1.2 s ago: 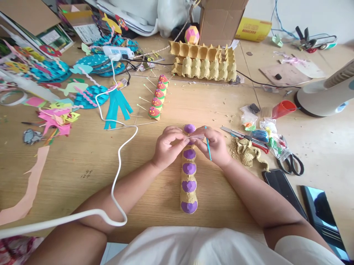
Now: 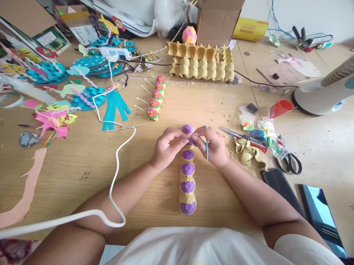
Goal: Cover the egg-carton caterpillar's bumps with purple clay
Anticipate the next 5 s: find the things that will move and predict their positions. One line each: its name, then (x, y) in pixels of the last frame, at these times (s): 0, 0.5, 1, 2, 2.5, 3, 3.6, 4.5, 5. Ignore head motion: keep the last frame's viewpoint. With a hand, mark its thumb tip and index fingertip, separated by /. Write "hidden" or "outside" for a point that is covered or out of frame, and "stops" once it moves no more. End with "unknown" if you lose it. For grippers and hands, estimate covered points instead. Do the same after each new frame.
egg-carton strip with purple bumps: (188, 169) (188, 169) (188, 169) (188, 169) (188, 169) (188, 169) (188, 169) (189, 167) (193, 145)
small bag of purple clay: (191, 140) (191, 135) (189, 137) (249, 95) (245, 113) (241, 113) stops
thin blue sculpting tool: (207, 147) (207, 146) (208, 149) (261, 113) hidden hidden (284, 140) (222, 157) (218, 136)
small bag of blue clay: (258, 135) (258, 135) (258, 135) (258, 135) (258, 135) (258, 135) (271, 133) (204, 147) (204, 124)
left hand: (187, 139)/(186, 139) (187, 138)/(185, 132) (186, 136)/(188, 133) (176, 129)/(174, 124) (177, 131)/(174, 125) (177, 131)/(175, 125) (177, 131)/(174, 126) (181, 137)/(180, 128) (174, 129)/(179, 123)
right hand: (192, 137)/(192, 140) (187, 136)/(191, 140) (190, 135)/(193, 141) (248, 101)/(245, 104) (247, 109)/(249, 114) (266, 137)/(269, 132) (275, 133)/(272, 132) (206, 146)/(202, 148) (204, 125)/(206, 129)

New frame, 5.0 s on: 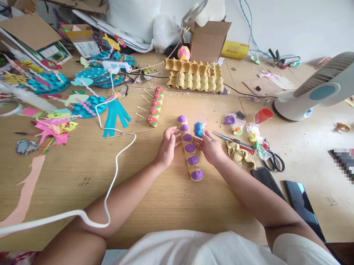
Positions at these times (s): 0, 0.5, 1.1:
thin blue sculpting tool: (212, 140) (216, 143) (213, 148)
small bag of blue clay: (199, 130) (204, 131) (200, 137)
left hand: (173, 134)/(176, 129) (174, 136)/(176, 129) (183, 141)/(180, 132)
right hand: (199, 130)/(201, 134) (202, 133)/(204, 137) (202, 138)/(204, 142)

